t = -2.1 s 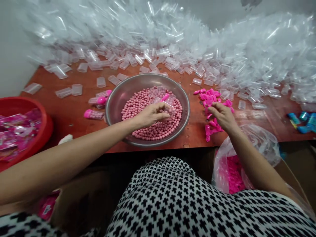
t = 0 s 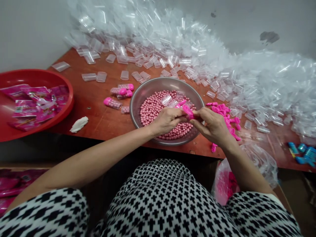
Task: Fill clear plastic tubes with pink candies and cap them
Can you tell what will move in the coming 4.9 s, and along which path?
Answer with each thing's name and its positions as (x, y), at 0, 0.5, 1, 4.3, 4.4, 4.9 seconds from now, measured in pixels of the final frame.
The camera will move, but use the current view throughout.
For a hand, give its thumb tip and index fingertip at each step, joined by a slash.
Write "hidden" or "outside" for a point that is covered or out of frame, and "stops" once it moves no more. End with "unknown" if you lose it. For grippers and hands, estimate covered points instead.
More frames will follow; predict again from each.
pink flip cap: (188, 111) (185, 110) (183, 102) hidden hidden hidden
pink flip cap: hidden hidden hidden (216, 142) (216, 142) (209, 136)
clear plastic candy tube: (180, 115) (179, 113) (176, 106) (177, 121) (180, 117) (178, 112)
left hand: (187, 119)/(190, 120) (185, 120)/(184, 124) (183, 110)/(182, 113) (177, 121)/(174, 120) (184, 123)/(180, 121) (182, 118)/(180, 115)
right hand: (193, 120)/(193, 120) (186, 118)/(181, 109) (178, 120)/(184, 93) (221, 146)/(218, 140) (220, 145)/(217, 142) (212, 132)/(211, 125)

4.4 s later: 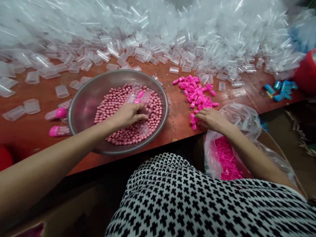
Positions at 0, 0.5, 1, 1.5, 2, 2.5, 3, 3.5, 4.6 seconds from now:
pink flip cap: (194, 120) (182, 118) (175, 120) (179, 111) (146, 114) (141, 110) (144, 112) (140, 105) (133, 140)
clear plastic candy tube: (143, 113) (131, 111) (142, 110) (131, 108) (130, 112) (135, 112) (134, 116) (128, 108) (124, 113)
left hand: (149, 118)/(146, 116) (137, 116)/(137, 113) (146, 114)/(147, 114) (134, 112)/(139, 105) (136, 114)/(141, 111) (138, 117)/(144, 110) (139, 118)/(144, 115) (130, 112)/(137, 106) (128, 120)/(131, 110)
right hand: (198, 121)/(195, 119) (182, 114)/(181, 106) (181, 117)/(173, 115) (177, 114)/(179, 112) (144, 116)/(138, 103) (142, 112)/(134, 104) (144, 117)/(137, 113) (134, 96)/(135, 100) (128, 104)/(129, 104)

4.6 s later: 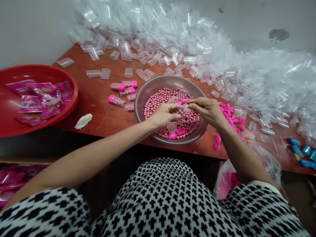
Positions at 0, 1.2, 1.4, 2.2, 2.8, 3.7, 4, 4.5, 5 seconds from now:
pink flip cap: (177, 134) (187, 110) (186, 110) (189, 114) (185, 113) (186, 102) (190, 103) (184, 106) (179, 102)
clear plastic candy tube: (181, 111) (180, 107) (180, 108) (183, 113) (179, 113) (178, 104) (176, 103) (177, 106) (167, 97)
left hand: (182, 118)/(187, 111) (184, 109)/(185, 107) (184, 111)/(186, 110) (186, 116)/(190, 113) (181, 116)/(184, 115) (181, 106)/(185, 101) (181, 106)/(183, 100) (180, 105)/(183, 102) (169, 96)/(170, 93)
right hand: (188, 106)/(184, 106) (188, 108)/(188, 101) (189, 106)/(188, 100) (191, 119)/(187, 111) (186, 119)/(182, 114) (191, 112)/(188, 100) (202, 106)/(194, 103) (190, 101)/(180, 106) (184, 100)/(180, 99)

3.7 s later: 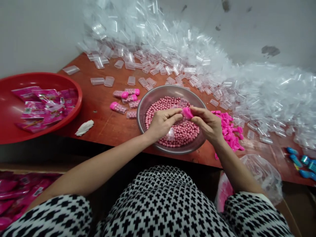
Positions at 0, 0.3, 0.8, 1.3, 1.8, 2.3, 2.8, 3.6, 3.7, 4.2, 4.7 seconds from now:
pink flip cap: (188, 113) (191, 114) (186, 116) (180, 111) (177, 109) (185, 115) (180, 116) (180, 112) (181, 113) (183, 119) (176, 108)
clear plastic candy tube: (180, 114) (178, 113) (179, 116) (170, 107) (170, 111) (177, 115) (174, 116) (172, 116) (170, 114) (175, 120) (168, 111)
left hand: (183, 116)/(187, 111) (183, 116)/(185, 110) (182, 115)/(185, 113) (172, 107)/(172, 103) (174, 112)/(176, 109) (176, 115)/(178, 111) (176, 119)/(180, 113) (173, 115)/(175, 108) (173, 114)/(174, 107) (177, 122)/(180, 117) (170, 109)/(173, 105)
right hand: (192, 122)/(190, 111) (203, 117)/(195, 113) (192, 112)/(182, 116) (184, 109)/(181, 107) (174, 113)/(179, 109) (184, 116)/(185, 109) (182, 120)/(179, 114) (184, 125)/(184, 109) (190, 123)/(189, 110) (185, 117)/(175, 122) (187, 103)/(173, 112)

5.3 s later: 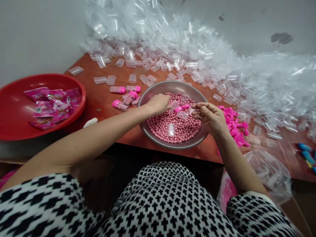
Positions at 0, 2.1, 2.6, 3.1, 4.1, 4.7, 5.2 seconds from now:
pink flip cap: (181, 109) (192, 102) (193, 109) (192, 117) (183, 118) (185, 112) (188, 110)
clear plastic candy tube: (173, 105) (183, 104) (184, 110) (181, 114) (176, 117) (176, 110) (176, 111)
left hand: (172, 108)/(169, 106) (187, 110)/(184, 105) (184, 114)/(183, 111) (181, 113)/(182, 111) (180, 119)/(184, 117) (180, 113)/(182, 106) (179, 114)/(183, 109)
right hand: (201, 107)/(198, 106) (189, 106)/(188, 98) (191, 112)/(188, 104) (190, 121)/(186, 115) (181, 122)/(180, 119) (191, 115)/(189, 108) (199, 105)/(189, 105)

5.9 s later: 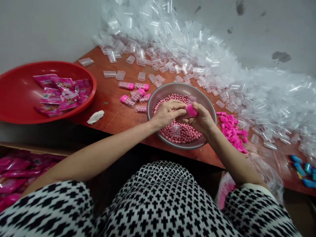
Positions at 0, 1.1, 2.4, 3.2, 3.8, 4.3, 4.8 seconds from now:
pink flip cap: (192, 111) (136, 90) stops
clear plastic candy tube: (183, 112) (134, 96) stops
clear plastic candy tube: hidden (195, 117) (198, 110) (193, 110) (193, 112) (195, 113) (199, 117)
pink flip cap: hidden hidden hidden (222, 151) (222, 151) (218, 145) (205, 122)
left hand: (187, 112)/(190, 111) (190, 122)/(190, 120) (200, 117)/(197, 110) (193, 115)/(192, 112) (196, 111)/(194, 107) (195, 113)/(194, 108) (205, 118)/(201, 114)
right hand: (192, 101)/(186, 108) (213, 106)/(208, 106) (213, 110)/(211, 105) (197, 117)/(196, 115) (229, 138)/(226, 139) (218, 143)/(219, 145) (203, 123)/(202, 113)

